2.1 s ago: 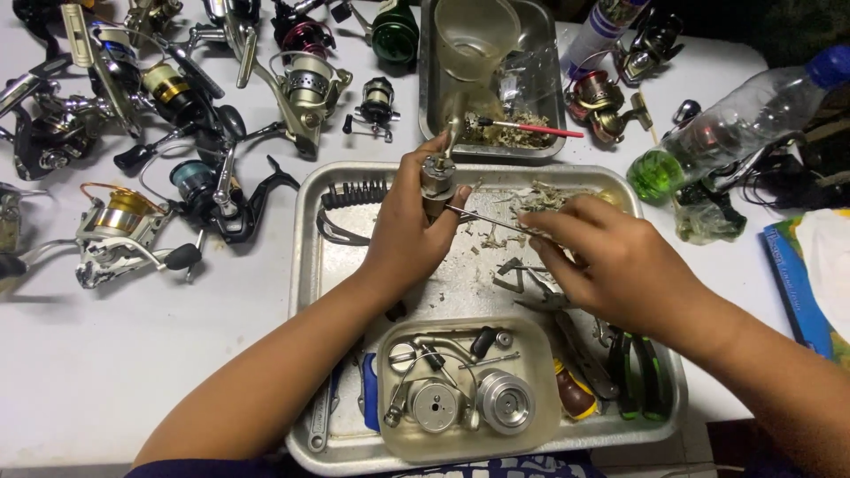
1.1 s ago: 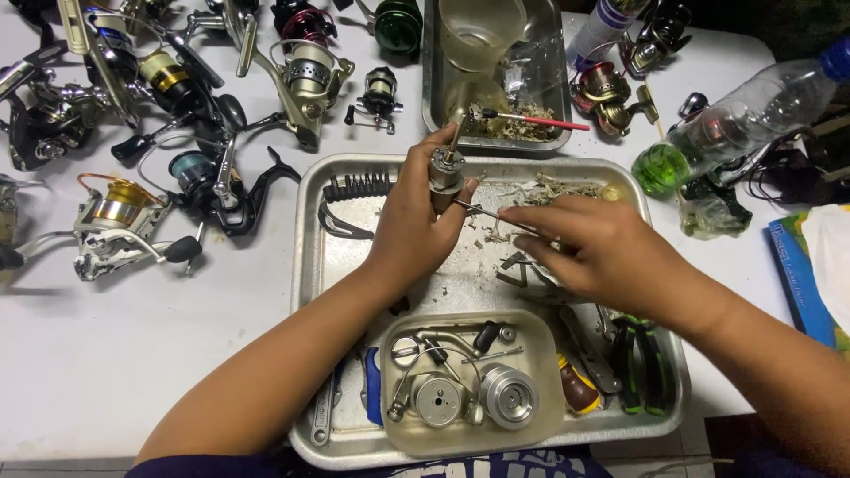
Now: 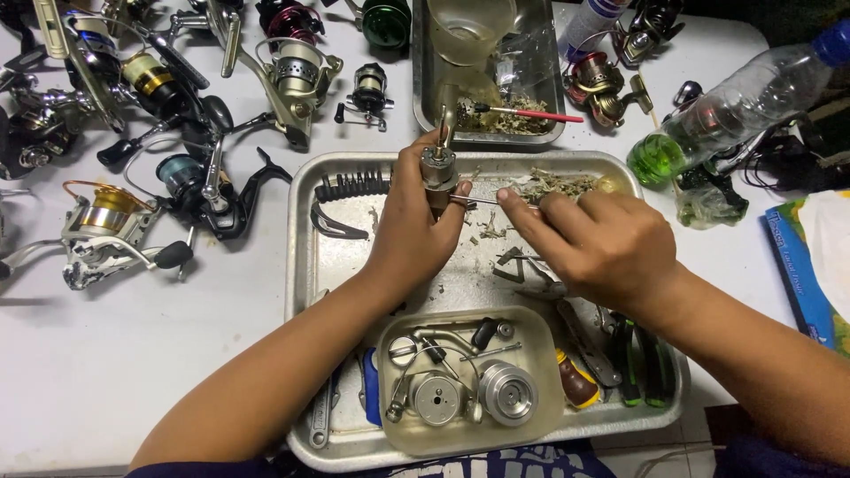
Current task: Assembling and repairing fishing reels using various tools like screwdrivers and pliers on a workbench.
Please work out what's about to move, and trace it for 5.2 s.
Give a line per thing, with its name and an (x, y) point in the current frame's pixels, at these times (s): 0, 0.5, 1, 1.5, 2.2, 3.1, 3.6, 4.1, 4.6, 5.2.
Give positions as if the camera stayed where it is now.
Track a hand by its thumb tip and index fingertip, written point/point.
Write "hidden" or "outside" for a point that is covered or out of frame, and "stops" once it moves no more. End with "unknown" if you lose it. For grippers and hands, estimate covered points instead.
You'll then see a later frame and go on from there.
silver spinning reel body: (438, 170) (443, 172) (420, 157) (419, 155) (428, 174) (432, 179) (476, 182) (656, 184) (619, 194) (615, 199)
thin screwdriver with red and clear handle: (515, 204) (506, 211) (603, 198) (578, 232) (572, 285) stops
left hand: (468, 190)/(443, 137) (471, 195)/(448, 132) (462, 169)/(440, 128) (449, 161)/(416, 108) (420, 151)/(425, 115) (420, 153)/(437, 118) (468, 160)/(473, 102) (514, 217)/(534, 197) (388, 234)/(411, 212) (507, 277)/(525, 271)
right hand: (539, 198)/(498, 195) (544, 223)/(495, 211) (617, 217)/(597, 185) (585, 250)/(586, 250) (602, 217)/(604, 218) (593, 241)/(591, 212) (544, 142)/(534, 143) (768, 145)/(746, 155) (712, 173)/(688, 170) (705, 177)/(683, 180)

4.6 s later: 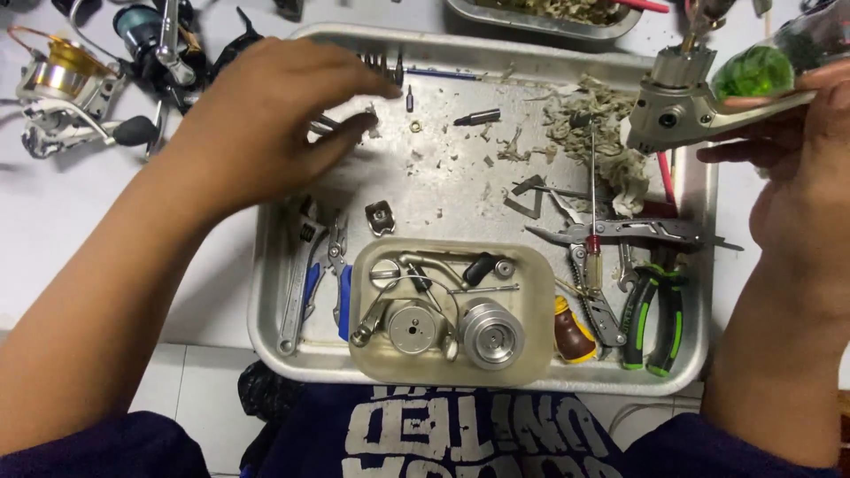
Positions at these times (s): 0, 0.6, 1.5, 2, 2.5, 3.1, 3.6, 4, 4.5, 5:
silver spinning reel body: (691, 113) (683, 114) (627, 47) (606, 77) (604, 107) (590, 122) (593, 118) (614, 97) (606, 96) (615, 88)
reel crank handle with black knob: (446, 268) (446, 268) (446, 268) (446, 268) (446, 268) (455, 267) (446, 220) (472, 154) (487, 129) (508, 122)
left hand: (370, 125)/(399, 97) (512, 200)/(536, 196) outside/(356, 29) (353, 116)/(372, 82) (404, 267)/(420, 254) (418, 280)/(470, 261) (448, 217)/(472, 229) (475, 145)/(495, 141) (521, 145)/(506, 108) (529, 142)/(514, 126)
right hand: (842, 92)/(802, 87) (837, 89)/(795, 96) outside (770, 36)/(724, 40) (753, 69)/(715, 77) (722, 89)/(698, 93) (734, 85)/(699, 91) (773, 77)/(740, 76) (717, 90)/(704, 93) (689, 112)/(695, 104)

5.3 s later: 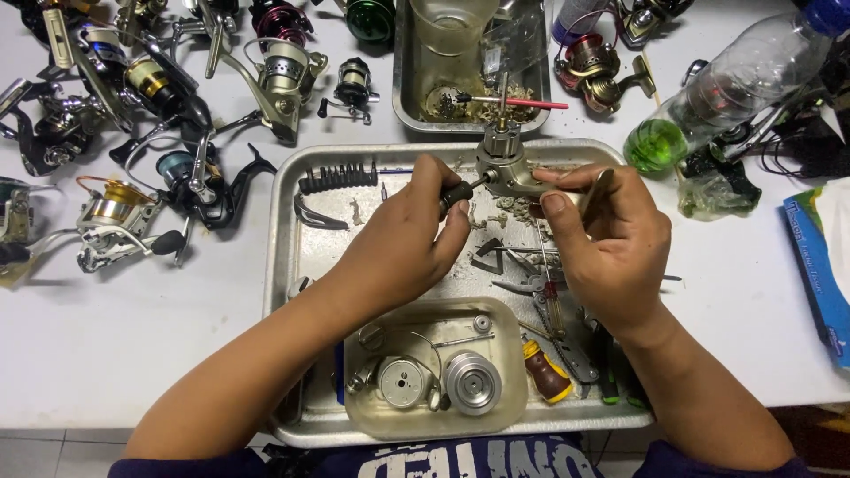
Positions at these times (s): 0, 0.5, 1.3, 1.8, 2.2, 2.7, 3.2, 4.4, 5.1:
silver spinning reel body: (511, 170) (518, 173) (593, 143) (573, 148) (560, 163) (571, 155) (561, 172) (543, 178) (537, 155)
reel crank handle with black knob: (449, 199) (465, 191) (498, 175) (514, 183) (478, 189) (499, 199) (479, 179) (502, 203) (485, 167)
left hand: (465, 209)/(450, 198) (481, 202)/(467, 188) (460, 222)/(455, 189) (509, 246)/(509, 231) (428, 183)/(423, 189) (458, 245)/(466, 236) (436, 157)/(439, 151) (518, 213)/(486, 197) (489, 166)/(491, 184)
right hand: (552, 195)/(559, 185) (556, 209)/(574, 203) (653, 190)/(671, 193) (613, 177)/(625, 180) (600, 187)/(615, 194) (637, 173)/(652, 178) (618, 189)/(631, 195) (620, 176)/(633, 182) (518, 238)/(526, 253)

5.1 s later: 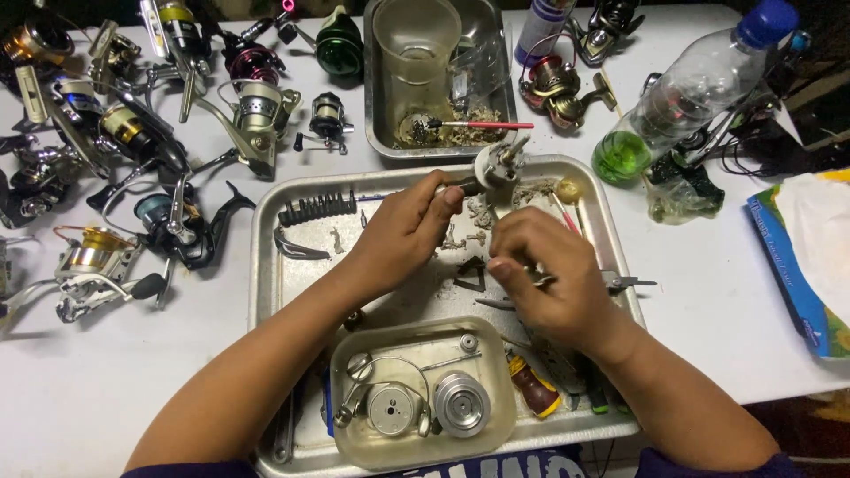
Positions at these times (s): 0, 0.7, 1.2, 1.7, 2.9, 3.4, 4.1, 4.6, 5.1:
silver spinning reel body: (499, 179) (476, 174) (482, 189) (494, 175) (488, 180) (480, 190) (489, 187) (485, 186) (519, 158)
reel crank handle with black knob: (454, 191) (432, 197) (439, 203) (436, 200) (434, 199) (441, 209) (444, 211) (435, 217) (448, 203)
left hand: (456, 191)/(462, 207) (434, 172)/(450, 213) (438, 178)/(448, 219) (457, 226)/(449, 178) (420, 177)/(436, 154) (437, 189)/(432, 196) (459, 224)/(437, 200) (441, 189)/(456, 235) (447, 256)/(447, 192)
right hand: (487, 260)/(499, 273) (481, 258)/(482, 230) (496, 231)/(491, 168) (509, 218)/(510, 165) (505, 226)/(483, 201) (502, 240)/(477, 215) (500, 240)/(479, 212) (494, 241)/(480, 179) (524, 204)/(510, 158)

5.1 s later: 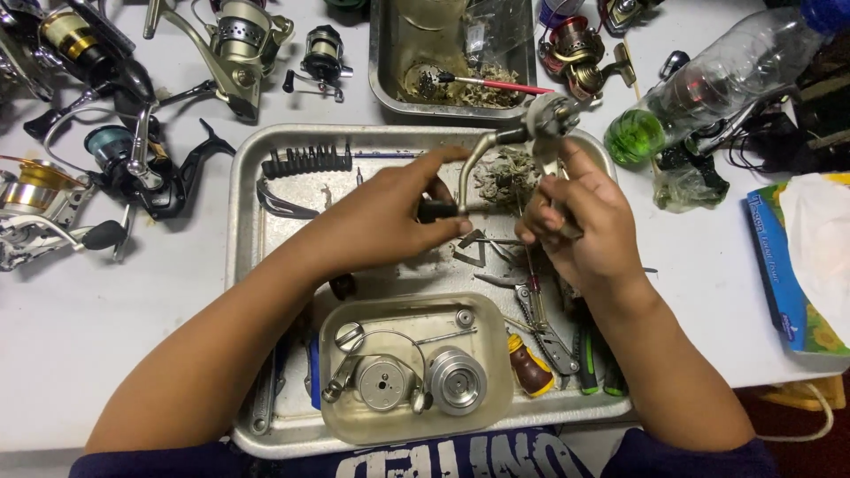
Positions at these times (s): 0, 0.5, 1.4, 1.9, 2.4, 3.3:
silver spinning reel body: (549, 126) (562, 120) (507, 152) (514, 148) (529, 138) (532, 147)
reel crank handle with black knob: (466, 170) (481, 152) (438, 157) (434, 148) (445, 141) (403, 156)
left hand: (461, 230)/(464, 157) (470, 203)/(479, 183) (435, 125)/(433, 105) (424, 121)/(419, 100) (423, 121)/(415, 97) (403, 108)/(401, 70)
right hand: (549, 179)/(536, 126) (553, 178)/(542, 135) (515, 205)/(515, 151) (524, 200)/(525, 150) (534, 195)/(518, 140) (539, 221)/(512, 146)

